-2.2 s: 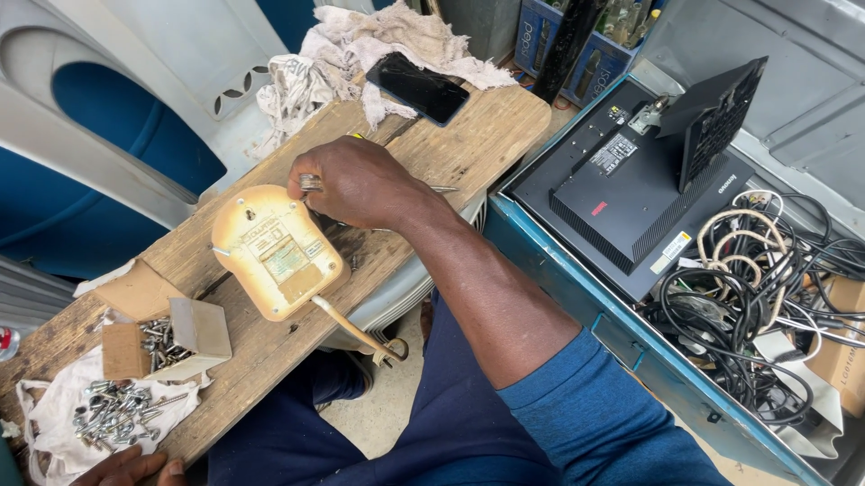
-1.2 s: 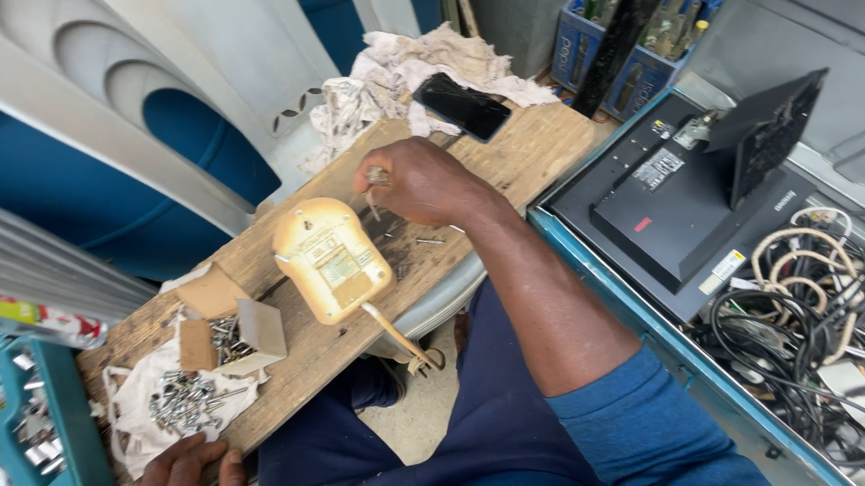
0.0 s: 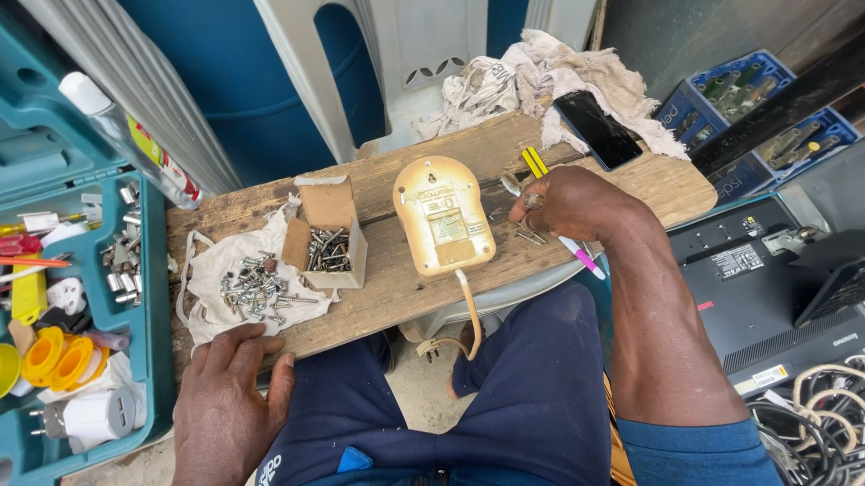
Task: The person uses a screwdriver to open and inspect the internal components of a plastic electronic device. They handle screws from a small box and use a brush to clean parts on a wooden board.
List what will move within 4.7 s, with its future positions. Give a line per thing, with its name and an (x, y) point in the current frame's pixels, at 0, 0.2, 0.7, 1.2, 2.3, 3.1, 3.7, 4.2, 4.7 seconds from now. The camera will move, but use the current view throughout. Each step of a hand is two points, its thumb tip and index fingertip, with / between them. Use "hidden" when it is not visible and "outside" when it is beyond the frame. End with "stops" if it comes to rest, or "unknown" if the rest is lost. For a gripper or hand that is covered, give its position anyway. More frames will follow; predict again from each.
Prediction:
clear-handled screwdriver: (530, 209) (530, 208) (533, 208) (535, 207) (345, 315) (527, 212) (524, 170) (508, 168) (508, 173)
small metal screw: (528, 239) (528, 239) (528, 239) (528, 239) (331, 319) (271, 308) (446, 263) (448, 246) (453, 248)
left hand: (288, 359)/(277, 341) (286, 360)/(276, 343) (287, 359)/(278, 344) (287, 361)/(278, 346) (309, 339)/(324, 334) (268, 320)/(277, 314) (465, 260)/(467, 254) (452, 260)/(451, 247) (452, 264)/(453, 250)
right hand: (525, 223)/(516, 226) (523, 222)/(515, 228) (523, 224)/(516, 228) (523, 221)/(517, 226) (312, 329)/(292, 289) (526, 235)/(525, 235) (506, 189)/(497, 183) (499, 186)/(490, 186) (500, 190)/(493, 189)

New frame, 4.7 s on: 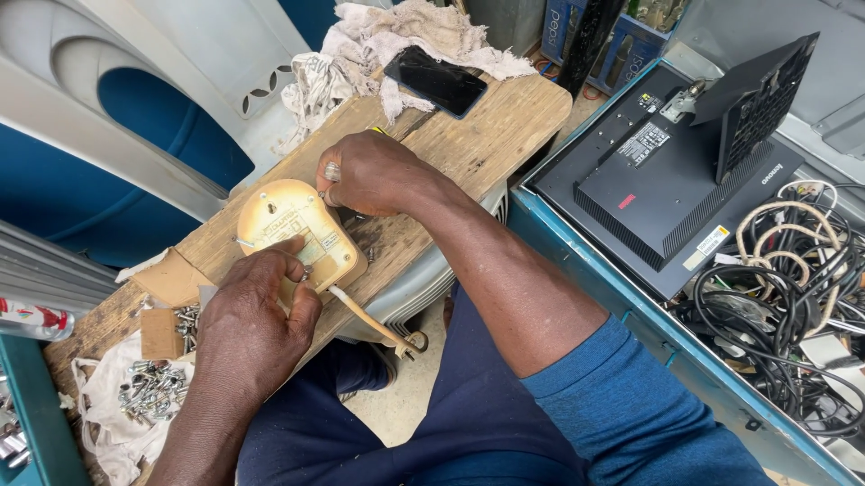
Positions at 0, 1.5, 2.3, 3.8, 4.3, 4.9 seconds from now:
clear-handled screwdriver: (331, 175) (355, 183) (345, 152) (50, 207) (72, 199) (58, 202)
small metal screw: (305, 274) (33, 411) hidden hidden hidden hidden
left hand: (302, 293)/(299, 279) (50, 420)/(41, 389) (64, 430)/(70, 392) (331, 261)/(313, 224) (331, 258)/(319, 226) (327, 259)/(318, 230)
right hand: (330, 196)/(325, 197) (333, 211)/(368, 214) (304, 165)/(318, 151) outside/(0, 121) (14, 162)/(17, 122) (17, 184)/outside

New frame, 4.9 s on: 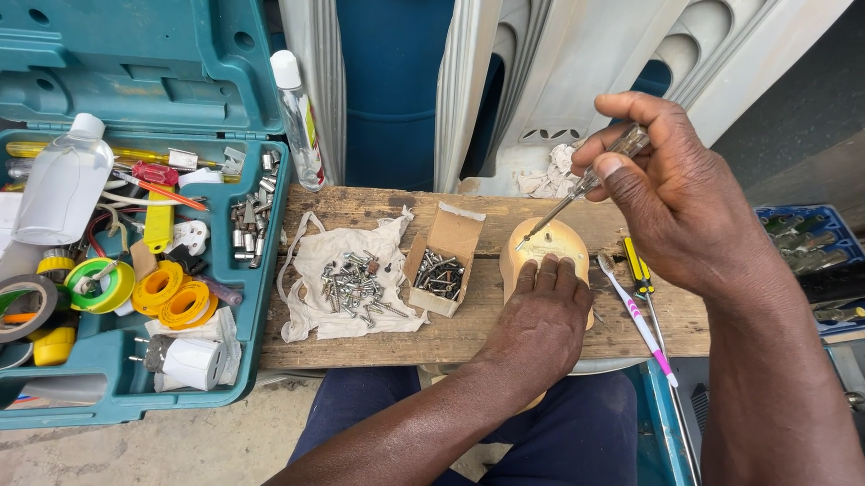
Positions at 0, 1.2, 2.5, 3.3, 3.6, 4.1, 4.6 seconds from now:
right hand: (604, 162)/(601, 101) (585, 144)/(631, 83) (589, 162)/(604, 78) (590, 162)/(597, 82) (583, 160)/(616, 78) (573, 152)/(580, 96) (562, 145)/(598, 129)

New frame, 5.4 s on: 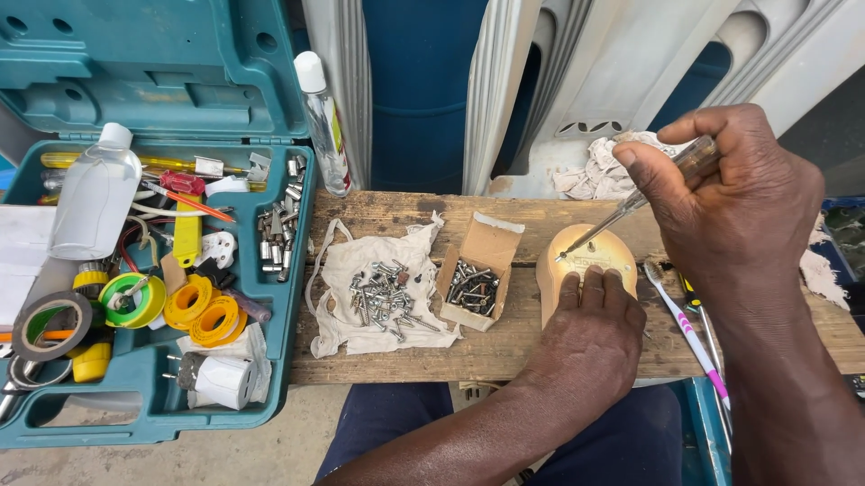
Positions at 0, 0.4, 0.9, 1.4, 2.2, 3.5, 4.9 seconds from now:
clear-handled screwdriver: (637, 197) (641, 201) (643, 201) (628, 206) (626, 202) (622, 199) (625, 213)
right hand: (624, 152)/(671, 136) (627, 151)/(662, 114) (645, 183)/(696, 87) (632, 172)/(647, 98) (616, 151)/(643, 145) (633, 158)/(636, 91) (634, 200)/(651, 96)

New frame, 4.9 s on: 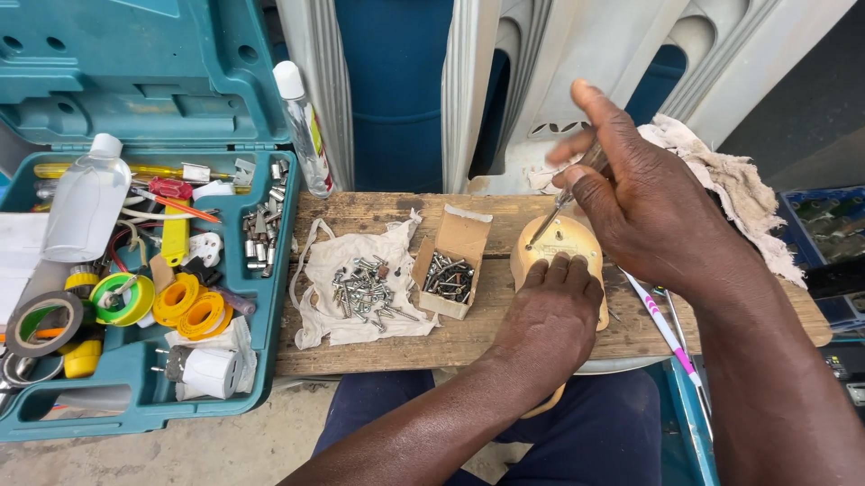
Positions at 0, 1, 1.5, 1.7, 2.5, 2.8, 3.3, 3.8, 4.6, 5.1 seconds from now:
cream plastic electronic device with cord: (560, 258) (558, 258) (561, 257) (560, 257) (559, 257) (559, 257) (561, 265) (564, 279) (573, 280) (567, 277)
clear-handled screwdriver: (568, 193) (564, 183) (574, 190) (571, 188) (568, 189) (563, 192) (610, 169) (638, 232) (668, 301) (662, 291)
left hand: (585, 305)/(586, 288) (587, 306)/(589, 283) (588, 305)/(589, 284) (586, 308)/(589, 286) (588, 306)/(591, 284) (588, 306)/(589, 284) (591, 325)/(594, 280) (540, 352)/(514, 289) (581, 349)/(550, 273) (597, 335)/(560, 271)
right hand: (574, 180)/(582, 87) (545, 151)/(571, 137) (578, 163)/(574, 138) (563, 153)/(573, 130) (571, 178)/(558, 146) (558, 173)/(564, 147) (643, 127)/(660, 71) (569, 350)/(581, 232) (626, 267)/(611, 250) (634, 311)/(625, 298)

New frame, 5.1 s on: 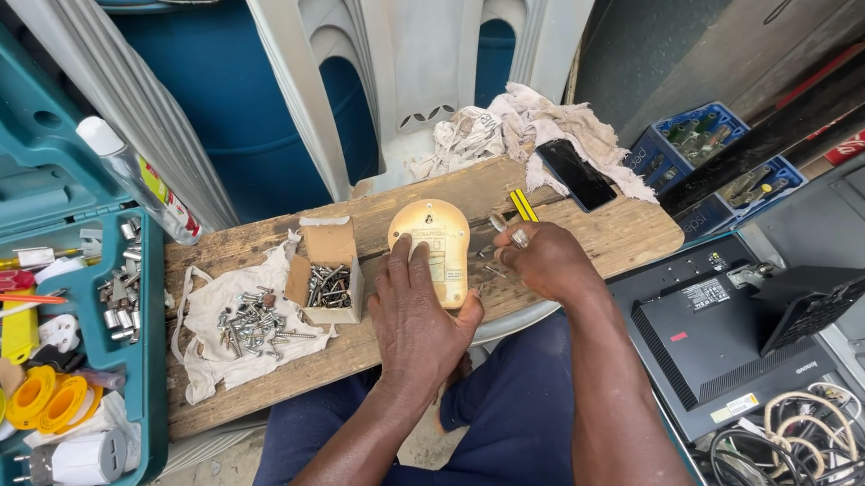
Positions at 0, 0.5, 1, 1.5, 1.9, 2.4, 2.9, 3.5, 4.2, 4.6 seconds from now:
cream plastic electronic device with cord: (430, 252) (418, 259) (438, 270) (440, 269) (436, 267) (436, 267) (434, 266) (436, 269) (430, 264) (428, 263)
clear-handled screwdriver: (522, 240) (517, 256) (526, 305) (535, 300) (502, 293) (487, 295) (486, 296) (489, 297) (502, 303) (519, 293)
left hand: (471, 297)/(422, 249) (461, 308)/(421, 257) (461, 322)/(437, 270) (466, 322)/(435, 270) (458, 316)/(429, 265) (454, 312)/(432, 267) (446, 308)/(428, 268) (455, 314)/(435, 270) (419, 333)/(394, 271) (412, 328)/(402, 282)
right hand: (503, 265)/(496, 256) (500, 258)/(517, 258) (486, 254)/(478, 239) (503, 263)/(500, 253) (459, 313)/(474, 244) (455, 326)/(475, 237) (443, 328)/(475, 237) (449, 326)/(478, 241) (470, 319)/(474, 256) (489, 294)/(494, 280)

